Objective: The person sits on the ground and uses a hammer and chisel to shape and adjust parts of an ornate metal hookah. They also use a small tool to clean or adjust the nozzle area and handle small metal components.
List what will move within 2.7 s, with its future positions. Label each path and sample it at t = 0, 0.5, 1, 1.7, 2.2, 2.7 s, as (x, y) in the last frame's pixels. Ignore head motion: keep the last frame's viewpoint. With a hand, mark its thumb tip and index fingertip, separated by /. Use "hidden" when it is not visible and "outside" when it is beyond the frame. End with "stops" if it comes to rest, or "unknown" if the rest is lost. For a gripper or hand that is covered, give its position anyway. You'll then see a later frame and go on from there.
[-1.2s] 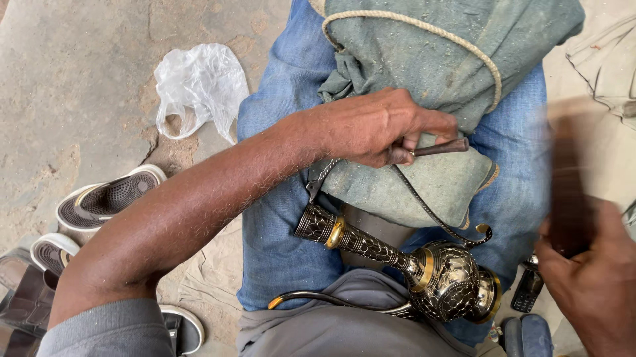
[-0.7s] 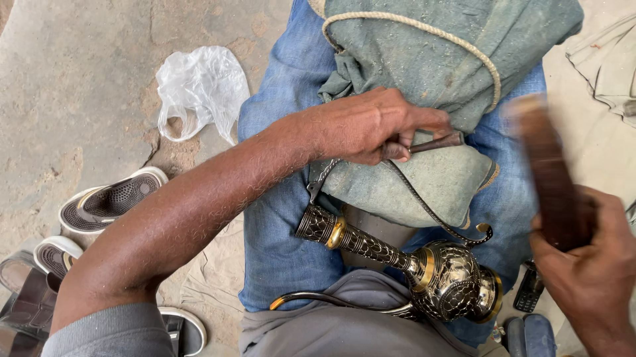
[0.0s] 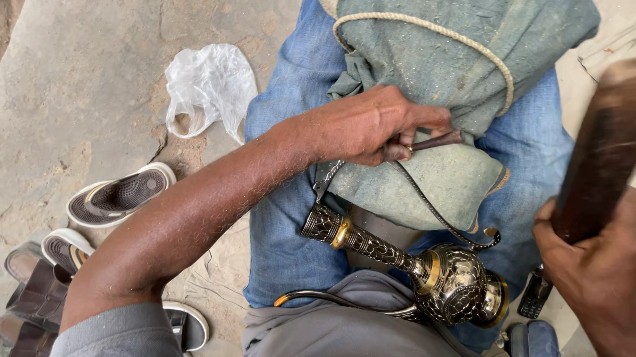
dark wooden mallet stick: (599, 154) (521, 170) (574, 155) (501, 152) hidden hidden
small metal chisel: (424, 145) (423, 141) (416, 137) (405, 129) (397, 126) (391, 126)
left hand: (406, 158)/(454, 133) (405, 153)/(450, 126) (401, 155)/(445, 121) (390, 152)/(425, 112) (387, 150)/(415, 106) (381, 148)/(404, 106)
right hand: (544, 216)/(567, 188) (544, 224)/(557, 195) (534, 217)/(539, 214) (525, 198)/(532, 200) unknown

